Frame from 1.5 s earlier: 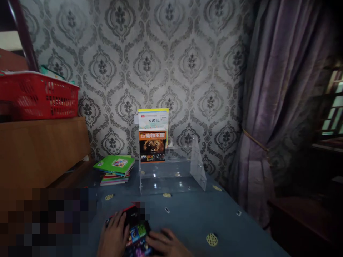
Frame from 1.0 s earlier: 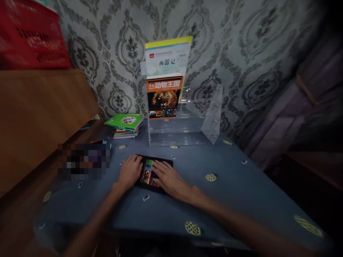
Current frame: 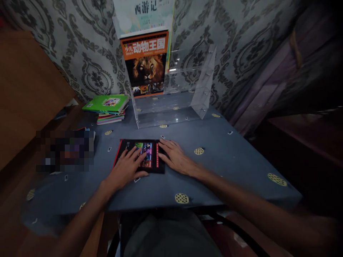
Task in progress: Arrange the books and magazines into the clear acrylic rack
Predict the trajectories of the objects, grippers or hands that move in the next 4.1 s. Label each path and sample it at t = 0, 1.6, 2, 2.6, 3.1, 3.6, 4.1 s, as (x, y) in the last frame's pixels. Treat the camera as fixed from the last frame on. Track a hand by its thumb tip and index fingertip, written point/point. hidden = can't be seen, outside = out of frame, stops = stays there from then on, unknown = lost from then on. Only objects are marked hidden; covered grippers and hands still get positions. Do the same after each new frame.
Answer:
red folk culture magazine: (140, 156) (137, 138) (136, 141) (140, 155) (138, 157) stops
left hand: (147, 173)/(146, 154) (110, 133)/(117, 131) (113, 137)/(123, 134) (119, 139)/(116, 137) (122, 148)/(123, 141) stops
right hand: (158, 153)/(156, 143) (150, 142)/(146, 144) (146, 143)/(146, 145) (146, 155)/(150, 158) (127, 154)/(123, 150) (139, 143)/(139, 134) (141, 173)/(141, 152)

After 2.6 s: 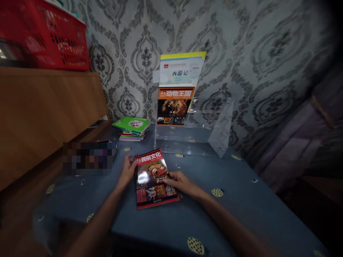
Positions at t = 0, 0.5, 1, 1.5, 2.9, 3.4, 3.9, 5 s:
red folk culture magazine: (154, 178) (151, 181) (150, 181) (149, 180) (155, 167) (154, 161) (164, 134) (180, 91)
left hand: (137, 158)/(134, 155) (137, 167)/(139, 160) (136, 167)/(138, 161) (136, 167)/(138, 163) (138, 150)/(140, 149) (138, 160)/(135, 156) (151, 133)/(150, 135) (166, 90)/(164, 95)
right hand: (162, 180)/(163, 185) (142, 174)/(138, 169) (154, 166)/(154, 157) (152, 198)/(154, 176) (170, 175)/(166, 167) (174, 166)/(166, 158) (182, 138)/(175, 136) (199, 96)/(193, 97)

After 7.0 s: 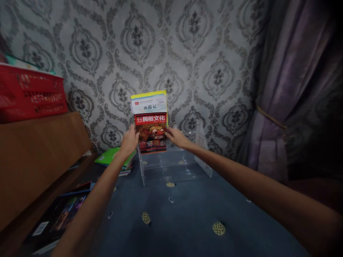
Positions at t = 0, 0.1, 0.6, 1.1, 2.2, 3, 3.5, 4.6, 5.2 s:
left hand: (137, 132)/(137, 128) (137, 131)/(135, 120) (135, 127)/(136, 114) (136, 127)/(138, 116) (136, 125)/(138, 116) (136, 123)/(138, 119) (137, 121)/(137, 118) (140, 127)/(138, 115) (139, 127)/(139, 118)
right hand: (164, 133)/(163, 134) (164, 133)/(163, 134) (163, 132)/(162, 132) (163, 133)/(162, 135) (159, 124)/(161, 129) (159, 126)/(159, 129) (160, 126)/(163, 130) (162, 125)/(161, 114) (161, 123)/(160, 122)

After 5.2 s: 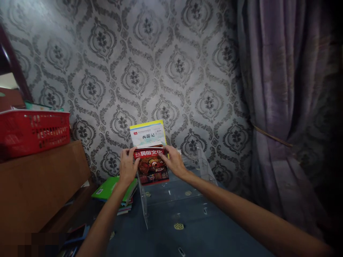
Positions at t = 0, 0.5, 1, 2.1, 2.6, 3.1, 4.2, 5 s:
red folk culture magazine: (152, 166) (151, 167) (153, 166) (149, 145) (163, 181) hidden (172, 243) (172, 243)
left hand: (137, 157)/(137, 148) (137, 153)/(136, 150) (153, 152)/(150, 151) (144, 120)/(142, 125) (149, 132)/(148, 138) (149, 150)/(146, 147) (151, 148)/(146, 148) (148, 148)/(146, 147)
right hand: (160, 153)/(159, 151) (157, 157)/(158, 159) (157, 142)/(155, 144) (157, 149)/(155, 149) (166, 156)/(164, 152) unknown

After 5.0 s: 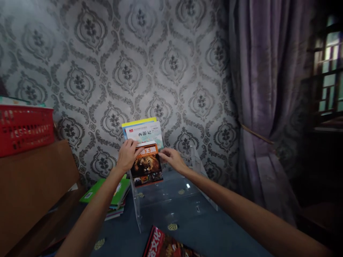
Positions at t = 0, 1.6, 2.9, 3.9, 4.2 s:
left hand: (141, 147)/(139, 146) (130, 158)/(118, 149) (126, 215)/(126, 205) (125, 239)/(128, 235) (130, 248)/(135, 252)
right hand: (159, 153)/(159, 155) (164, 149)/(159, 144) (161, 201)/(156, 195) (149, 230)/(143, 224) (157, 252)/(152, 242)

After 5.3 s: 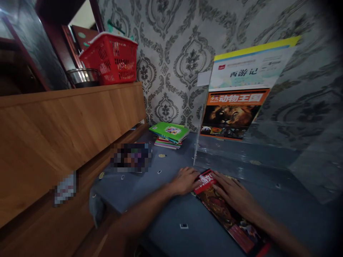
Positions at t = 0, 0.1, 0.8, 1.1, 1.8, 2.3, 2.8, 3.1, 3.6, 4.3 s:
dark blue military sports magazine: (131, 156) (131, 156) (134, 157) (134, 158) (156, 196) (203, 232) (187, 216) (182, 216) (180, 220) (186, 217)
left hand: (203, 183)/(202, 176) (203, 183)/(202, 176) (144, 167)/(139, 156) (139, 171)/(140, 160) (155, 218)/(162, 202) (174, 242)/(189, 232) (158, 184)/(155, 171) (157, 196)/(158, 185) (156, 195)/(155, 180) (196, 244)/(205, 227)
right hand: (213, 186)/(208, 175) (221, 193)/(215, 181) (238, 215)/(232, 196) (236, 220)/(227, 202) (217, 228)/(201, 210) (200, 234)/(189, 206) (197, 230)/(198, 237) (189, 211)/(184, 210) (168, 194)/(173, 180) (181, 184)/(175, 180)

